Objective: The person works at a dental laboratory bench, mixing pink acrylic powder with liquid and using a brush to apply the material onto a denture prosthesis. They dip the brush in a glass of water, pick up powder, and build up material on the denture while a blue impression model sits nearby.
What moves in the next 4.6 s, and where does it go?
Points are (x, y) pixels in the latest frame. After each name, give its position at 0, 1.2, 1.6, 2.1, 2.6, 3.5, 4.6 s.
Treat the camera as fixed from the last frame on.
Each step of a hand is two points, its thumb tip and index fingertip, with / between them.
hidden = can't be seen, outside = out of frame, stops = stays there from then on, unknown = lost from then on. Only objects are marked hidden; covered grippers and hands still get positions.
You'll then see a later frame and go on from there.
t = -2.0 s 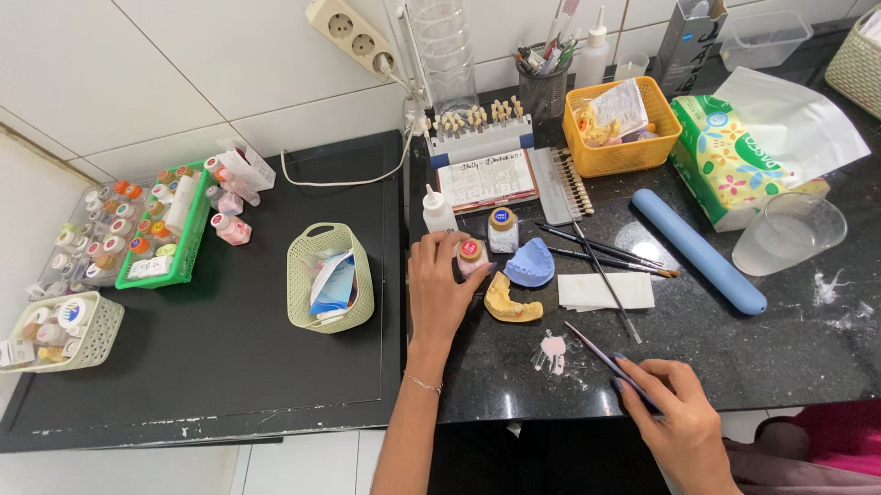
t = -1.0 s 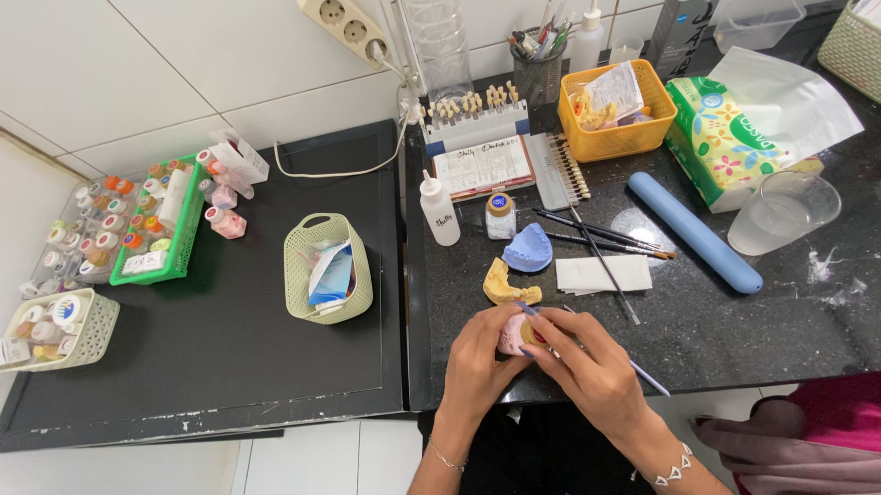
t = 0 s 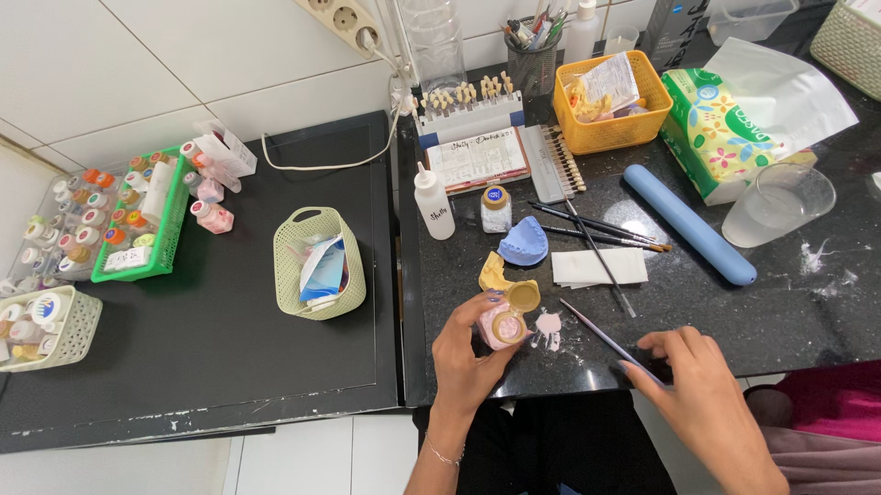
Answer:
small pink powder jar with gold flip cap: (502, 326) (503, 319) (509, 322) (509, 321) (506, 319) (506, 320) (460, 308)
lavender mixing spatula: (613, 345) (602, 348) (567, 332) (585, 329) (586, 327) (572, 327) (595, 363)
left hand: (528, 333)/(492, 301) (516, 325)/(494, 296) (517, 329)/(499, 299) (514, 326)/(498, 297) (515, 325)/(497, 295) (513, 326)/(497, 296) (484, 307)/(443, 272)
right hand: (623, 365)/(646, 342) (631, 351)/(630, 342) (585, 331)/(583, 322) (614, 324)/(602, 322) (617, 321)/(606, 318) (596, 322)/(586, 319) (622, 403)/(618, 374)

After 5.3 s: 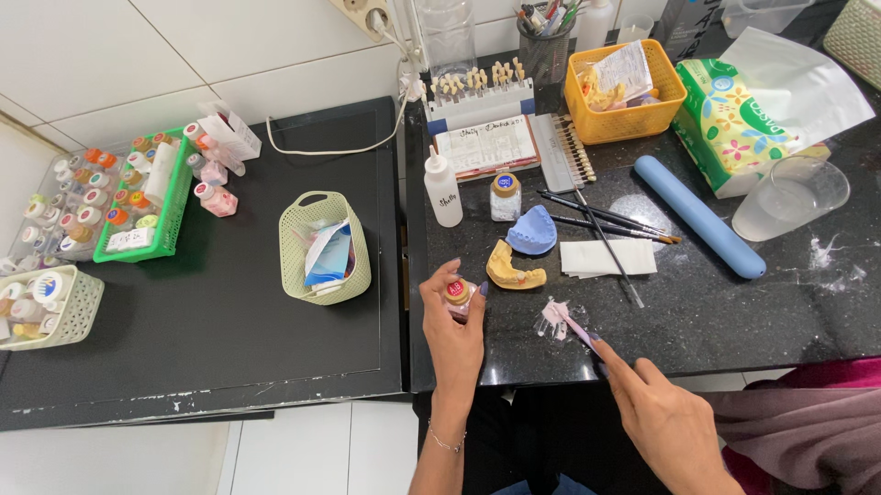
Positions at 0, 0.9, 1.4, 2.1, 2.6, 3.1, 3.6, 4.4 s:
lavender mixing spatula: (595, 346) (598, 350) (572, 343) (577, 350) (568, 353) (588, 340) (603, 373) (565, 359)
right hand: (610, 380)/(599, 331) (614, 379)/(607, 340) (583, 393)/(574, 338) (590, 380)/(585, 336) (591, 401)/(571, 348) (603, 369)/(592, 324) (615, 409)/(608, 352) (579, 398)/(565, 353)

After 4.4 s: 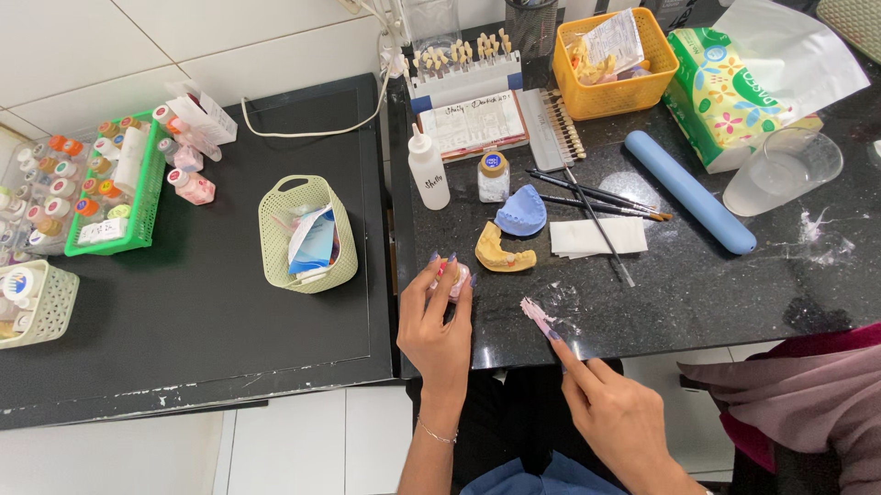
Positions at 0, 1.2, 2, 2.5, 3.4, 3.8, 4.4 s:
lavender mixing spatula: (556, 340) (584, 353) (559, 337) (574, 344) (550, 337) (542, 334) (591, 322)
right hand: (570, 377)/(556, 334) (595, 383)/(589, 335) (572, 377)/(559, 333) (590, 376)/(578, 324) (562, 376)/(548, 331) (555, 372)/(545, 329) (607, 349)/(599, 314)

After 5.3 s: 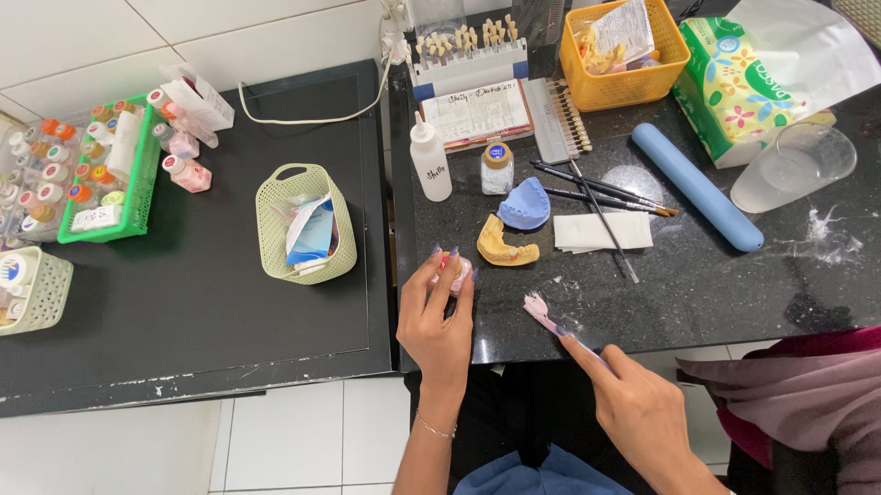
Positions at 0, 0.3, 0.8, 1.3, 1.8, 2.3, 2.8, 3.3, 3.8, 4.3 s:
lavender mixing spatula: (569, 338) (570, 345) (576, 331) (557, 338) (556, 334) (568, 335) (571, 325) (573, 324) (569, 326) (574, 320)
right hand: (599, 371)/(569, 329) (604, 392)/(578, 339) (598, 362)/(582, 313) (573, 386)/(558, 327) (567, 378)/(558, 319) (583, 378)/(576, 324) (587, 372)/(574, 321) (591, 378)/(573, 325) (591, 372)/(573, 316) (596, 373)/(577, 317)

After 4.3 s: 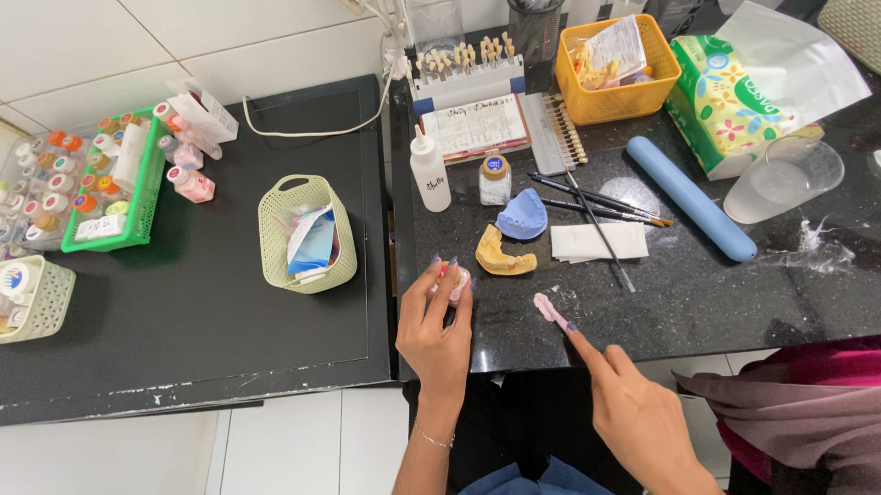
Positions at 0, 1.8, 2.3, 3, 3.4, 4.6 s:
lavender mixing spatula: (573, 330) (852, 184) (672, 301) (627, 338) (600, 345) (629, 330)
right hand: (595, 383)/(575, 327) (868, 218)/(859, 205) (705, 321)/(699, 297) (654, 363)/(651, 336) (623, 375)/(619, 340) (635, 361)/(639, 330)

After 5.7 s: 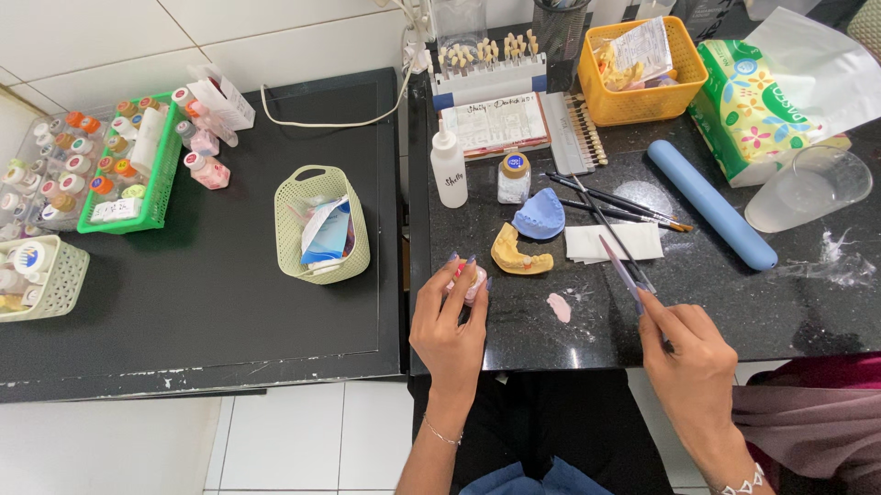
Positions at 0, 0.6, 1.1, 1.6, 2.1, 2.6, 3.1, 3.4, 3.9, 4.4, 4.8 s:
lavender mixing spatula: (629, 282) (618, 273) (626, 273) (622, 328) (586, 339) (573, 347) (599, 328) (590, 333) (585, 340) (567, 343) (567, 333)
right hand: (642, 315)/(641, 291) (642, 308)/(637, 275) (661, 303)/(657, 282) (642, 364)/(633, 325) (613, 384)/(599, 346) (583, 386)/(583, 345) (622, 363)/(606, 314) (617, 367)/(598, 326) (616, 388)/(595, 343) (594, 387)/(578, 341) (592, 383)/(576, 334)

